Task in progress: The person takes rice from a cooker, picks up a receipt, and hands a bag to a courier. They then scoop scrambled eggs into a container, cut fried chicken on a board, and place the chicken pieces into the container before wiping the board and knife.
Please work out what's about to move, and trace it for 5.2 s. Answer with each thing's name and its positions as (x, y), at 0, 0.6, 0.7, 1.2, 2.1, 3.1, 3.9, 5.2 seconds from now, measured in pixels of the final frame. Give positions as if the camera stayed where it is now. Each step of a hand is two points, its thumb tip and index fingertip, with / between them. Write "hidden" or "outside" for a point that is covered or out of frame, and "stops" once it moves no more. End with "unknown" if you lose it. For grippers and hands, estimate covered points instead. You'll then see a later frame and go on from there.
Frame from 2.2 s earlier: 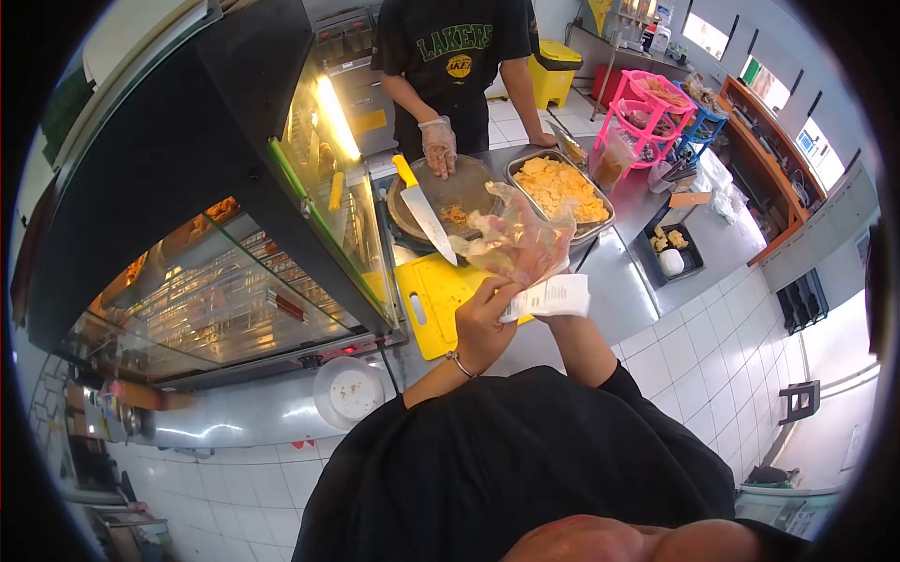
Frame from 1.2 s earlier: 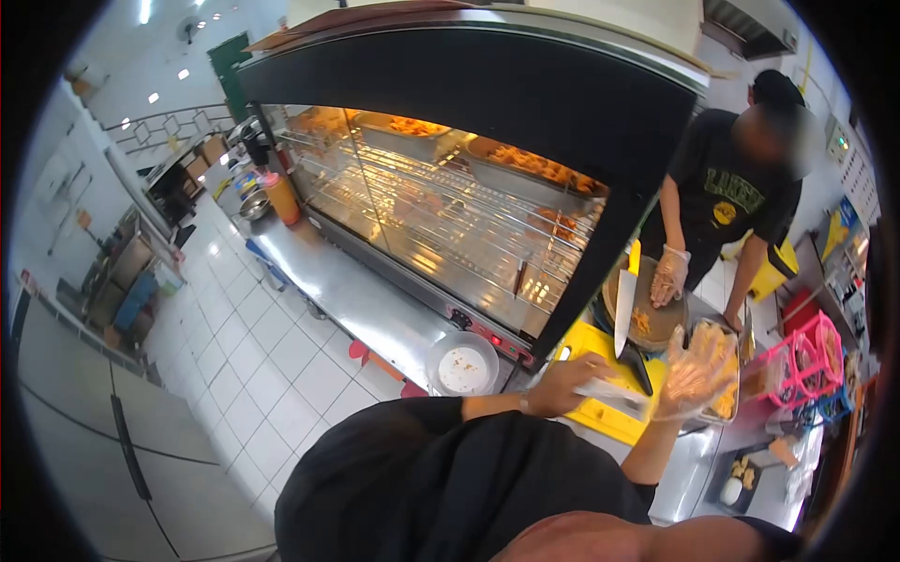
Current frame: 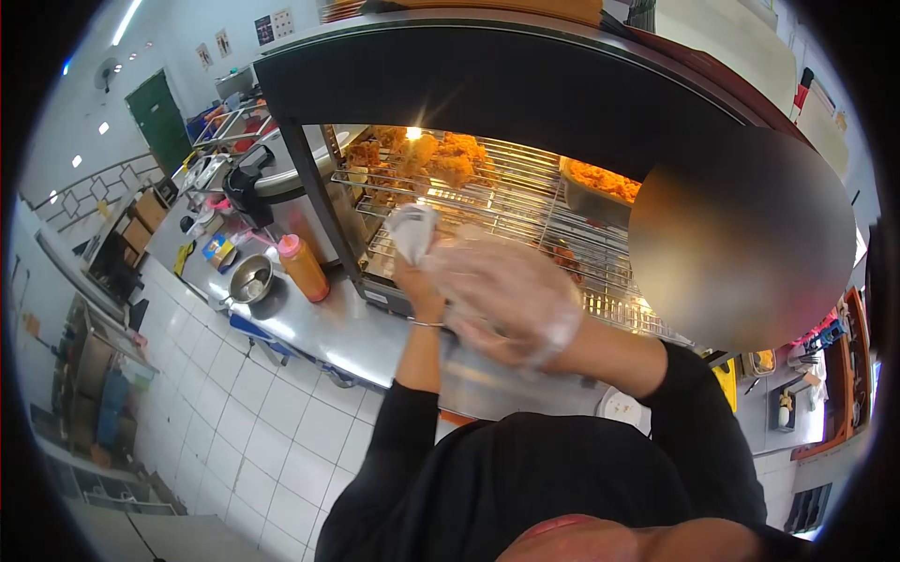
white paper receipt: (411, 232) (478, 261) (480, 261) (422, 216) (471, 370) (633, 478) (698, 425) (690, 397)
yellow-handled knife: (709, 303) (709, 303) (709, 303) (709, 303) (709, 303) (709, 303) (714, 295) (716, 346)
fried chicken piece: hidden hidden hidden hidden (711, 373) (739, 378) stops
left hand: (438, 239)/(430, 232) (500, 263)/(487, 249) (497, 264)/(484, 250) (439, 251)/(416, 239) (501, 360)/(465, 356) (643, 480)/(638, 477) (693, 436)/(693, 420) (682, 422)/(684, 382)
right hand: (466, 317)/(440, 269) (381, 165)/(389, 157) (363, 158)/(370, 151) (381, 214)/(380, 184) (710, 386)/(711, 383) (716, 314)/(713, 309) (719, 280)/(715, 277) (727, 364)/(726, 359)

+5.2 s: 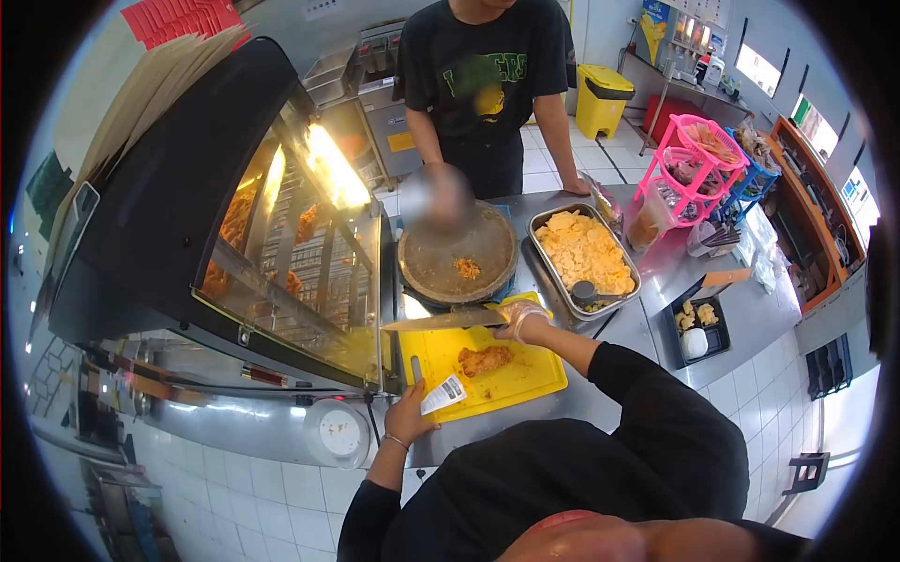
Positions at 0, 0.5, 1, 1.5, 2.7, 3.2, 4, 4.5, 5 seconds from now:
white paper receipt: (443, 395) (450, 400) (449, 402) (450, 404) (490, 352) (502, 348) (515, 340) (517, 335) (485, 362)
yellow-handled knife: (457, 319) (425, 262) (426, 260) (457, 303) (503, 369) (512, 370) (525, 355) (526, 354) (498, 379)
black stone pestle: hidden (431, 276) (445, 268) (438, 239) stops
left hand: (437, 430)/(421, 381) (444, 432)/(426, 388) (444, 433)/(426, 389) (447, 434)/(428, 391) (466, 365)/(479, 335) (478, 361)/(492, 330) (485, 352)/(504, 321) (486, 349)/(503, 319) (459, 375)/(471, 348)
right hand: (490, 336)/(502, 322) (431, 291)/(453, 296) (435, 293)/(463, 285) (497, 346)/(492, 329) (523, 396)/(532, 398) (527, 396)/(535, 394) (542, 388)/(549, 388) (543, 384)/(551, 380) (519, 403)/(526, 401)

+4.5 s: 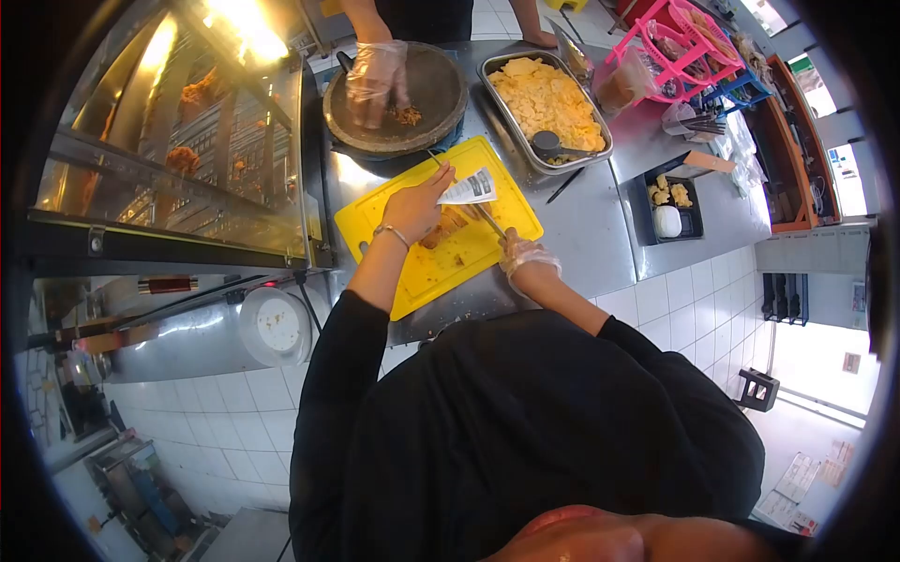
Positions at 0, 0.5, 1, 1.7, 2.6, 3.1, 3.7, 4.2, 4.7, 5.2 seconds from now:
white paper receipt: (468, 187) (431, 219) (414, 221) (351, 227) (352, 382) (400, 344) (599, 193) (640, 173) (691, 142) (729, 115)
yellow-handled knife: (480, 209) (448, 240) (436, 240) (439, 197) (463, 180) stops
fried chicken piece: (450, 225) (450, 225) (450, 225) (450, 225) (447, 230) (602, 213) (689, 219) stops
left hand: (431, 204)/(451, 168) (401, 236)/(414, 204) (379, 243)/(391, 205) (348, 250)/(339, 217) (369, 393)/(363, 382) (426, 359)/(419, 328) (606, 228)/(576, 179) (649, 223)/(633, 165) (698, 196)/(696, 146) (739, 153)/(730, 117)
right hand: (501, 245)/(509, 241) (474, 268)/(481, 265) (461, 268)/(470, 266) (470, 215)/(469, 200) (415, 243)/(425, 221) (607, 179)/(598, 179) (684, 220)/(692, 210) (684, 216)/(689, 208) (696, 209)/(696, 206) (690, 204)/(689, 201)

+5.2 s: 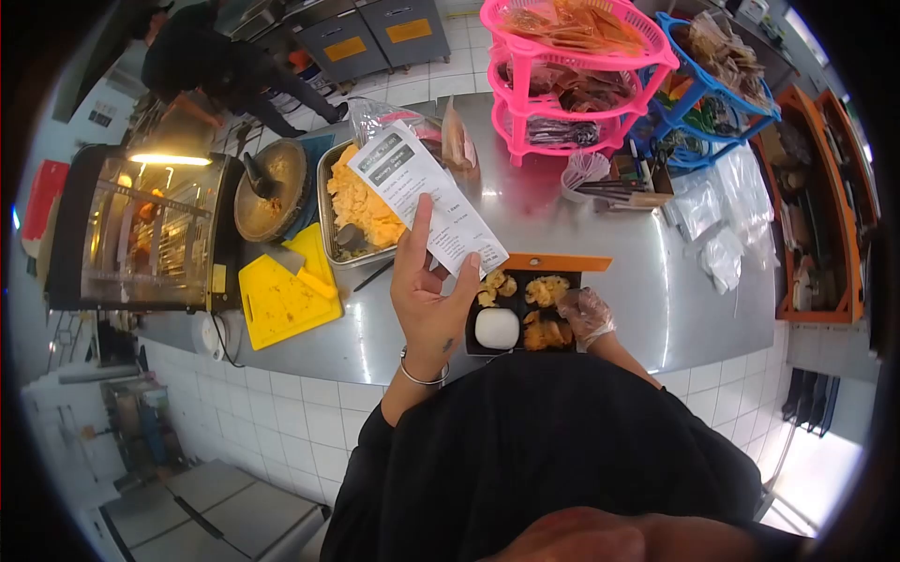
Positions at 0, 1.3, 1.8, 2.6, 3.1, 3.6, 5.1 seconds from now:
white paper receipt: (426, 197) (339, 387) (352, 394) (336, 415) (361, 396) (399, 383) (401, 396)
orange sauce sachet: hidden hidden hidden (525, 320) (550, 307) (552, 326) (552, 326)
left hand: (476, 260)/(429, 198) (374, 398)/(342, 381) (390, 409)/(355, 395) (359, 431)/(330, 419) (385, 418)/(358, 400) (441, 399)/(411, 381) (446, 408)/(417, 392)
right hand: (563, 307)/(565, 301) (699, 150)/(698, 149) (521, 25)/(530, 20) (524, 316)/(533, 301) (557, 306)/(561, 296) (625, 274)/(626, 273) (740, 133)/(741, 126)

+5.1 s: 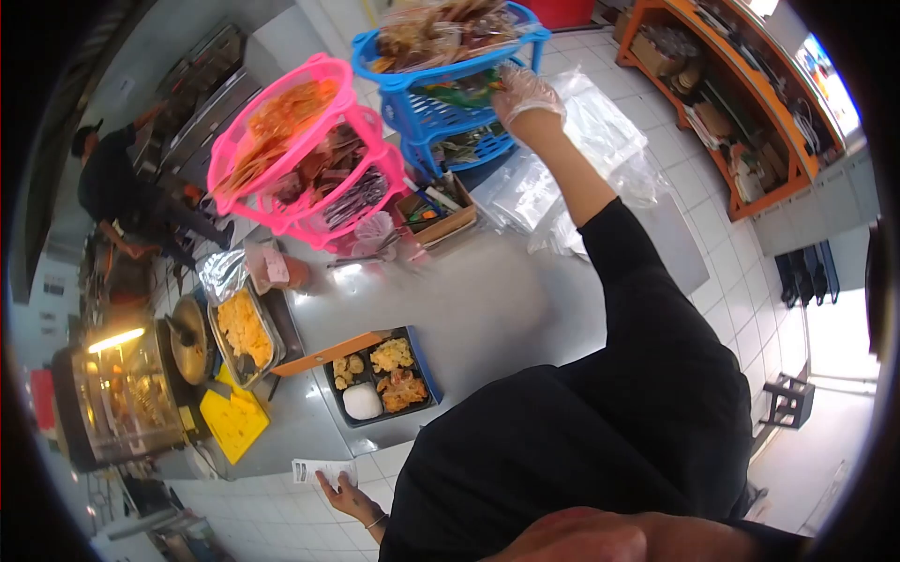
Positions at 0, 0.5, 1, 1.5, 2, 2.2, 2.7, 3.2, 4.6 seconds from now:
white paper receipt: (323, 472) (306, 412) (335, 375) (325, 385) stops
yellow-handled knife: (225, 392) (225, 392) (225, 392) (225, 392) (225, 392) (225, 393) (205, 409) (218, 455) (220, 431)
green sauce sachet: (487, 84) (464, 330) (393, 385) stops
small pile of fried crumbs: (198, 350) (198, 350) (198, 350) (198, 350) (198, 350) (198, 350) (195, 351) (199, 358) (214, 417)
left hand: (340, 476)/(318, 469) (328, 436)/(314, 422) (329, 418)/(307, 401) (325, 451)/(266, 432) (259, 434)/(230, 424) (244, 421)/(233, 409) (211, 426)/(209, 423) (222, 456)/(217, 447) (235, 452)/(234, 449)
right hand: (499, 93)/(503, 82) (471, 338)/(460, 326) (396, 395)/(394, 389) (280, 416)/(267, 384) (235, 414)/(225, 389) (213, 399)/(202, 383) (188, 356)/(193, 346) (197, 367)/(202, 360) (230, 437)/(237, 438)

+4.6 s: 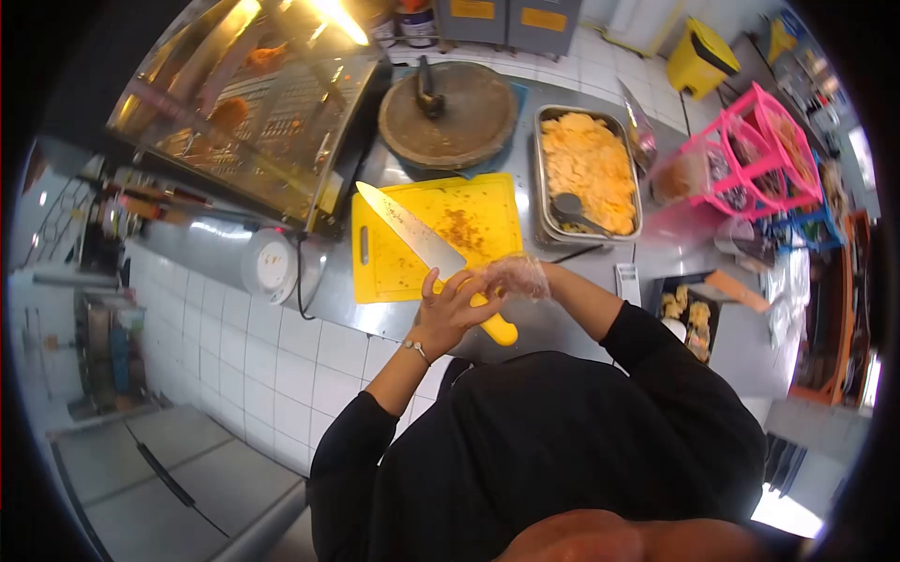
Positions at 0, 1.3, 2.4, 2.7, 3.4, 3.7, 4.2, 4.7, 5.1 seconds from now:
yellow-handled knife: (436, 254) (550, 386) (534, 327) (561, 343) (454, 345) (485, 349) (463, 360) (550, 291) (541, 250)
yellow cutting board: (436, 237) (433, 243) (353, 366) (361, 391) (394, 381) (402, 376) (409, 376) (408, 372) (402, 366)
small pile of fried crumbs: (460, 229) (459, 233) (358, 354) (363, 383) (403, 364) (419, 353) (425, 355) (423, 353) (418, 351)
left hand: (478, 304)/(499, 302) (353, 235)/(361, 246) (279, 400)/(306, 394) (298, 427)/(322, 421) (334, 405)/(352, 411) (344, 387)/(360, 392) (351, 385)/(366, 395) (343, 382)/(359, 395) (338, 373)/(355, 386)
right hand: (481, 278)/(471, 282) (541, 393)/(554, 390) (543, 391)/(560, 362) (553, 401)/(572, 378) (487, 399)/(487, 371) (516, 407)/(519, 380) (508, 407)/(510, 380) (550, 343)/(567, 318) (527, 281)/(546, 266)

